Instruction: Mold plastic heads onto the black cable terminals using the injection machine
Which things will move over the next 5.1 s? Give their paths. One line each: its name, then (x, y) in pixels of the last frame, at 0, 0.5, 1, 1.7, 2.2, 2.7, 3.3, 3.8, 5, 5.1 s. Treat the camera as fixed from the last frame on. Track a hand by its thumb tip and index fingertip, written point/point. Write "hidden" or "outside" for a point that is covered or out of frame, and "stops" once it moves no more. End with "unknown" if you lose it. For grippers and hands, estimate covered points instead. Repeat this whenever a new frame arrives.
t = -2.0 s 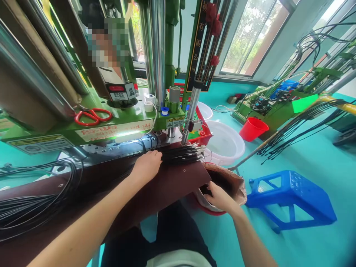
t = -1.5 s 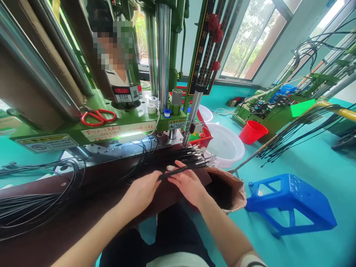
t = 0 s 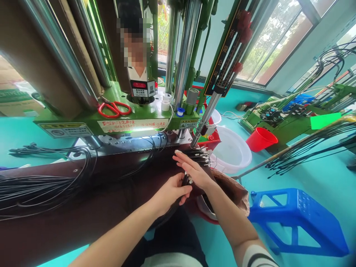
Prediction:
black cable bunch with metal terminals: (177, 199) (174, 201) (158, 188) (166, 192) (173, 192) (165, 190) (168, 197) (166, 199) (166, 204) (165, 204)
metal terminal holder bar: hidden hidden (173, 142) (182, 158) (180, 156) (182, 156) (177, 159) (180, 157) (176, 162) (174, 162)
left hand: (193, 184)/(188, 183) (188, 176)/(186, 183) (170, 167)/(166, 173) (181, 173)/(177, 176) (189, 176)/(183, 178) (178, 168)/(177, 172) (184, 176)/(177, 179) (172, 165)/(168, 172) (170, 167)/(168, 173) (172, 169)/(170, 175)
right hand: (183, 164)/(175, 154) (180, 165)/(168, 159) (175, 148)/(169, 143) (190, 173)/(187, 171) (191, 170)/(184, 165) (191, 171)/(187, 163) (187, 175)/(182, 166) (190, 173)/(185, 165) (188, 175)/(183, 168) (187, 175)/(182, 169)

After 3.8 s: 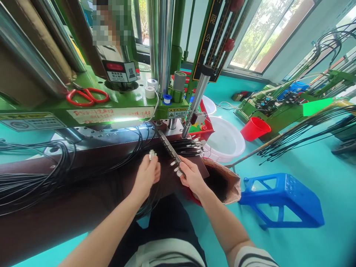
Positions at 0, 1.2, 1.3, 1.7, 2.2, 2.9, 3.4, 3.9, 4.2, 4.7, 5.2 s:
black cable bunch with metal terminals: (155, 189) (154, 194) (154, 194) (153, 194) (149, 196) (148, 195) (148, 195) (147, 194) (147, 194) (165, 182) (162, 162)
metal terminal holder bar: (169, 148) (165, 152) (163, 153) (162, 154) (160, 157) (158, 158) (156, 160) (156, 161) (155, 163) (178, 156) (152, 139)
left hand: (160, 155)/(156, 163) (158, 157)/(156, 164) (160, 159)/(158, 166) (159, 160)/(158, 166) (149, 158)/(149, 164) (147, 159)/(148, 166) (143, 158)/(144, 166) (143, 158)/(140, 169) (142, 159)/(141, 168) (137, 169)/(138, 168) (105, 173)/(106, 175)
right hand: (180, 162)/(175, 155) (177, 165)/(173, 158) (176, 165)/(172, 159) (176, 167)/(171, 161) (175, 170)/(170, 162) (173, 170)/(169, 163) (173, 171)/(169, 165) (174, 171)/(168, 166) (172, 175)/(167, 166) (187, 170)/(186, 162) (171, 139)/(165, 139)

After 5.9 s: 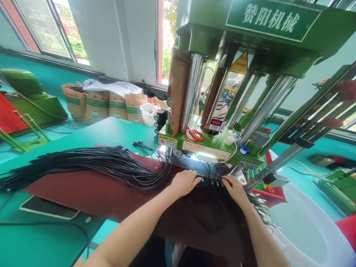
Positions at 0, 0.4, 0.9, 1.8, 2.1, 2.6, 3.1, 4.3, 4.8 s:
black cable bunch with metal terminals: (210, 200) (209, 192) (209, 190) (206, 195) (213, 200) stops
metal terminal holder bar: (209, 179) (211, 179) (211, 180) (209, 179) (214, 180) (213, 180) (209, 177) (219, 177) (219, 177)
black cable bunch with molded heads: (211, 170) (211, 170) (211, 170) (211, 170) (211, 170) (211, 170) (211, 170) (212, 166) (208, 162)
left hand: (201, 178)/(196, 180) (200, 183)/(195, 181) (200, 183)/(194, 181) (197, 182)/(193, 182) (196, 182)/(193, 183) (197, 182)/(194, 183) (197, 181)/(194, 182) (205, 157)/(206, 156) (207, 153)/(205, 150)
right hand: (224, 179)/(221, 179) (224, 180)/(222, 178) (224, 180)/(223, 178) (225, 180)/(221, 179) (230, 179)/(225, 177) (211, 146)/(211, 142) (202, 143)/(202, 143) unknown

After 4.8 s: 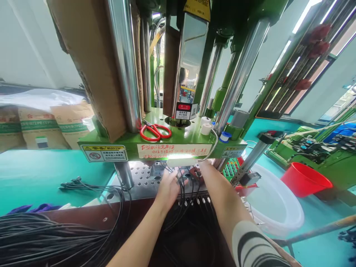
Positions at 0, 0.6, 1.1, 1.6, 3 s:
metal terminal holder bar: (192, 196) (192, 196) (192, 196) (192, 196) (188, 202)
black cable bunch with molded heads: (181, 182) (188, 201) (174, 265) outside (111, 200)
metal terminal holder bar: hidden (175, 162) (169, 171) (165, 179) (177, 190)
left hand: (177, 170)/(175, 165) (197, 189)/(199, 196) (187, 264)/outside outside (105, 190)/(99, 208)

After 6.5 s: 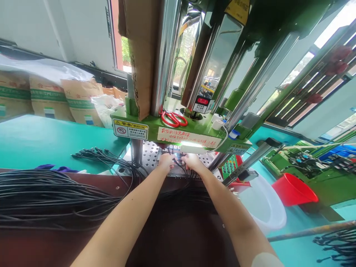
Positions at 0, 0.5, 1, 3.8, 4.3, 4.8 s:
left hand: (176, 153)/(177, 155) (177, 153)/(175, 153) (163, 202)/(167, 203) (171, 154)/(170, 151) (167, 153)/(167, 150) (171, 154)/(171, 153)
right hand: (183, 159)/(181, 162) (188, 151)/(185, 152) (186, 149)/(187, 151) (191, 156)/(190, 157) (190, 156)/(189, 157) (188, 157)/(185, 155)

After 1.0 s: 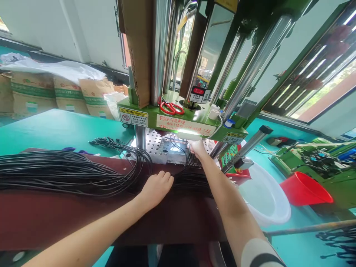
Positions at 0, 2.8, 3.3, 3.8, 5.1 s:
left hand: (163, 183)/(166, 185) (172, 144)/(172, 141) (169, 142)/(169, 140) (172, 144)/(173, 143) (179, 141)/(180, 142)
right hand: (185, 138)/(187, 140) (191, 146)/(191, 147) (190, 146)/(189, 147) (189, 146)/(186, 145) (181, 139)/(179, 141)

